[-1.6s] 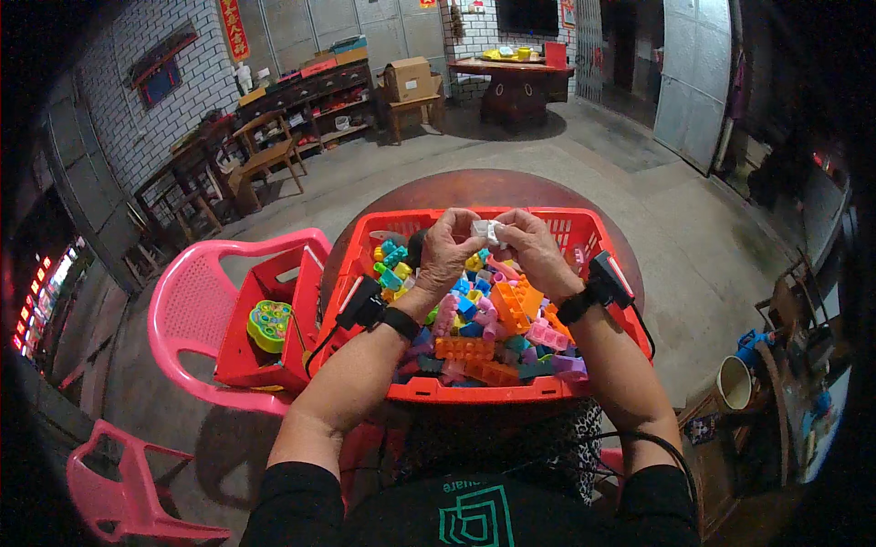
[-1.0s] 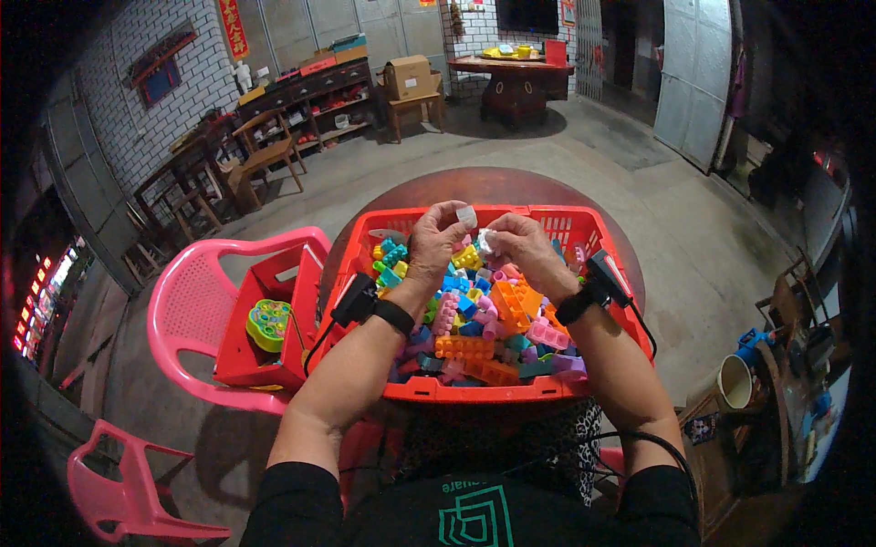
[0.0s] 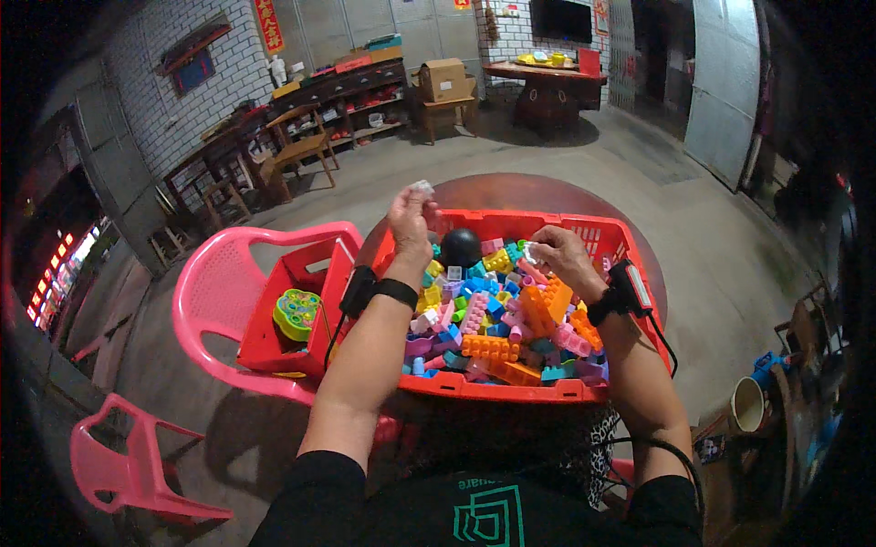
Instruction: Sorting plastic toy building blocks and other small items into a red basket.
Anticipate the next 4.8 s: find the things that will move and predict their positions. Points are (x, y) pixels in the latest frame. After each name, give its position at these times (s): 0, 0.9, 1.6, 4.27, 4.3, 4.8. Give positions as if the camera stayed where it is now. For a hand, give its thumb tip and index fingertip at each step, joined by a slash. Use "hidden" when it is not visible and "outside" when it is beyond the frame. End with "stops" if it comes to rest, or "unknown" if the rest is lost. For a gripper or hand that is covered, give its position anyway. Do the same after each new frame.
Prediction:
crumpled white wipe: (531, 252) (527, 259) (526, 237) (529, 237) (526, 238) (529, 230)
small yellow block: hidden (430, 269) (498, 240) (505, 236) (504, 237) (511, 231)
left hand: (424, 190)/(420, 186) (434, 257)/(436, 238) (503, 247)/(496, 217) (509, 248)/(505, 215) (508, 249)/(504, 216) (513, 240)/(514, 216)
right hand: (533, 247)/(532, 246) (528, 256)/(528, 249) (518, 241)/(517, 230) (529, 237)/(528, 233) (528, 236)/(528, 233) (535, 227)/(532, 222)

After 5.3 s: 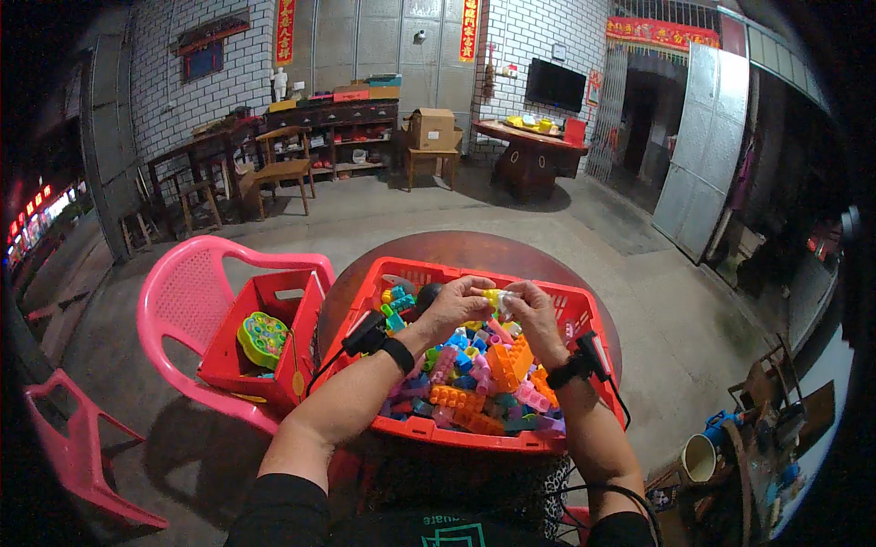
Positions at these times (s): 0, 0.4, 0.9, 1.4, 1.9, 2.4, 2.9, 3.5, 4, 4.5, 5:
small yellow block: (490, 297) (490, 297) (490, 301) (477, 297) (483, 291) (480, 298) (402, 250) hidden hidden hidden hidden
left hand: (488, 299)/(491, 286) (490, 298)/(495, 289) (489, 300)/(493, 291) (478, 289)/(482, 285) (477, 281)/(479, 281) (479, 284)/(486, 290) (408, 253)/(400, 239) (365, 241)/(367, 236) (468, 321)/(474, 316) (470, 321)/(477, 313) (474, 314)/(478, 305)
right hand: (508, 297)/(506, 292) (507, 300)/(506, 295) (504, 302)/(508, 294) (500, 302)/(505, 292) (500, 301)/(506, 291) (494, 301)/(501, 290) (520, 321)/(523, 312) (522, 325)/(524, 318) (515, 321)/(518, 314) (508, 316)/(510, 308) (509, 311)/(511, 303)

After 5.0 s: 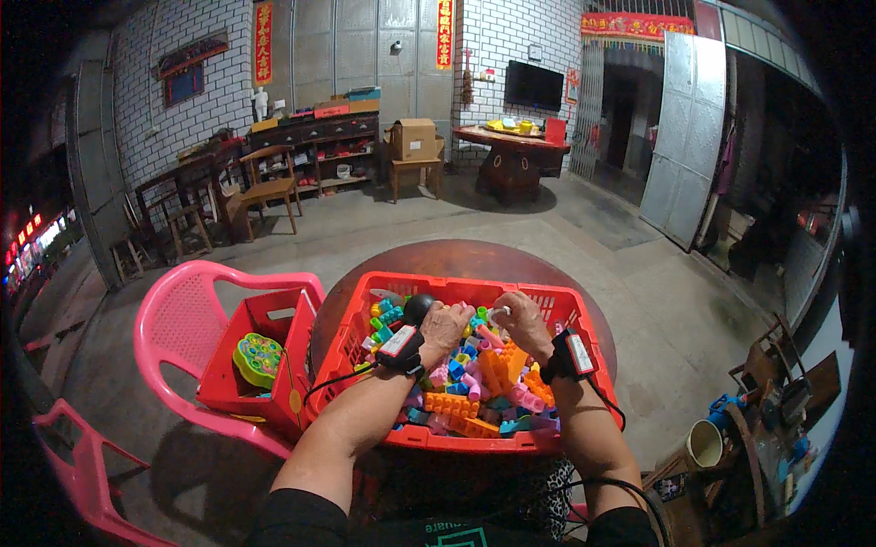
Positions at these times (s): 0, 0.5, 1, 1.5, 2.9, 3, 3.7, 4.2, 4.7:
left hand: (463, 321)/(467, 312) (481, 324)/(471, 313) (484, 328)/(476, 314) (483, 329)/(472, 314) (488, 335)/(487, 297) (481, 336)/(481, 303) (491, 327)/(488, 297) (476, 331)/(478, 288) (487, 320)/(485, 301)
right hand: (497, 316)/(499, 308) (497, 310)/(499, 300) (492, 308)/(494, 299) (483, 316)/(481, 307) (497, 310)/(500, 301) (494, 309)/(497, 302) (494, 309)/(497, 299) (492, 310)/(492, 304) (497, 302)/(496, 297)

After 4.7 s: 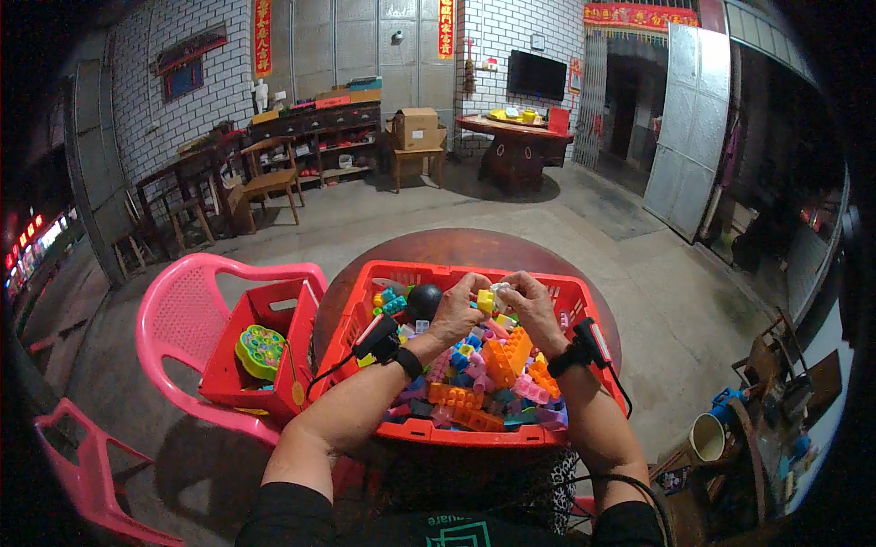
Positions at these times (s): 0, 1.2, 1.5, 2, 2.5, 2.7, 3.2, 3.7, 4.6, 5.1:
crumpled white wipe: (502, 293) (495, 292) (503, 291) (484, 301) (491, 298) (498, 290) (502, 288) (501, 308) (512, 324) (501, 320)
yellow studded block: (486, 301) (483, 296) (490, 300) (485, 306) (481, 311) (487, 307) (482, 295) (474, 287) hidden hidden
left hand: (491, 309)/(489, 290) (479, 306)/(482, 269) (495, 312)/(497, 284) (495, 321)/(483, 292) (493, 323)/(490, 293) (492, 324)/(493, 291) (489, 310)/(494, 288) (482, 287)/(483, 286) (380, 236)/(378, 228) (502, 335)/(503, 316)
right hand: (502, 291)/(501, 287) (494, 297)/(498, 288) (503, 294)/(506, 287) (487, 305)/(487, 290) (491, 300)/(496, 288) (496, 295)/(500, 284) (500, 290)/(500, 285) (499, 312)/(506, 310) (512, 325)/(515, 327) (507, 335)/(508, 326)

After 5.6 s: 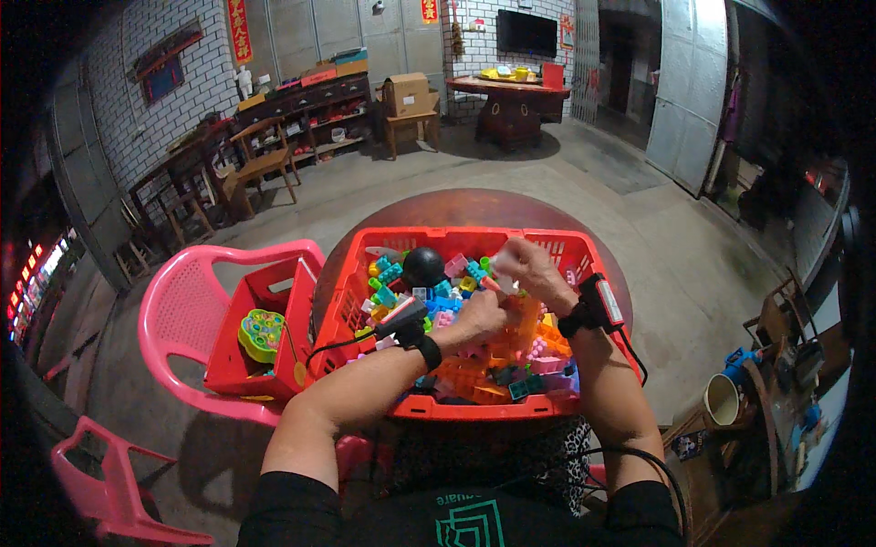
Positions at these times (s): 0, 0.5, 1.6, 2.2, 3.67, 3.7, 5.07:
crumpled white wipe: (502, 267) (492, 256) (477, 268) (475, 279) (501, 257) (503, 256) (487, 265)
long orange stacked blocks: (512, 325) (480, 260) (464, 243) (467, 256) (484, 277) (484, 276) (473, 240)
left hand: (518, 315)/(509, 307) (468, 236)/(490, 246) (473, 238)/(471, 238) (461, 241)/(474, 248) (501, 280)/(498, 263) (500, 279)/(497, 263) (450, 226)/(477, 226)
right hand: (496, 272)/(501, 266) (491, 257)/(493, 248) (475, 273)/(478, 259) (481, 281)/(480, 270) (507, 247)/(500, 250) (506, 247)/(499, 250) (487, 265)/(487, 254)

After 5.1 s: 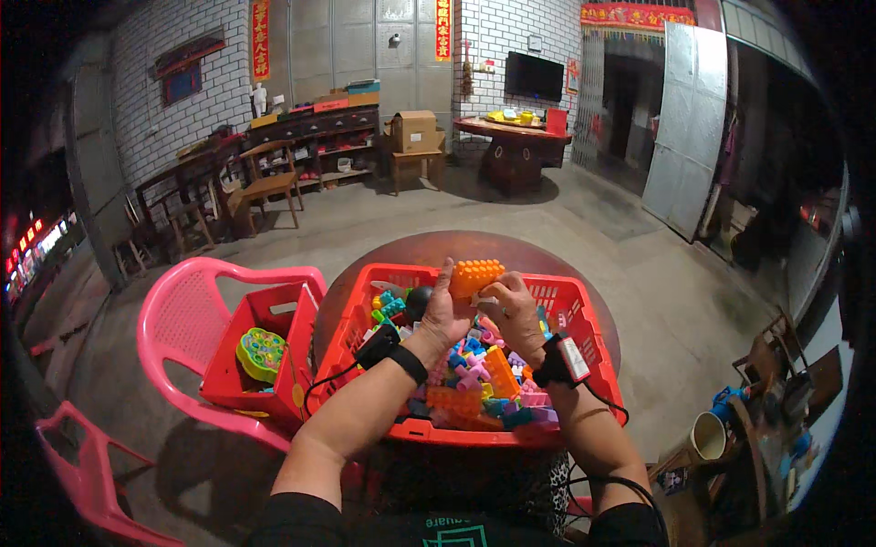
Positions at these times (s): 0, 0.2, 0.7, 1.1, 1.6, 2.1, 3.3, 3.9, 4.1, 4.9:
crumpled white wipe: (483, 301) (491, 292) (486, 294) (496, 280) (510, 278) (496, 279) (496, 288) (514, 299) (507, 304) hidden
long orange stacked blocks: (475, 278) (479, 271) (478, 285) (475, 292) (481, 288) (470, 289) (474, 316) (492, 309) (484, 307) (479, 313)
left hand: (451, 263)/(476, 265) (454, 254)/(481, 254) (459, 267)/(481, 271) (459, 274)/(482, 272) (455, 268)/(488, 276) (436, 273)/(460, 284) (473, 275)/(486, 291) (485, 292)/(483, 280) (478, 289)/(478, 275) (472, 273)/(479, 294)
right hand: (483, 301)/(484, 291) (486, 296)/(489, 285) (484, 297)/(490, 288) (500, 282)/(508, 274) (515, 273)/(510, 274) (498, 279)/(498, 277) (496, 289)/(496, 287) (514, 282)/(506, 282) (507, 275)/(494, 288) (494, 299)/(495, 301)

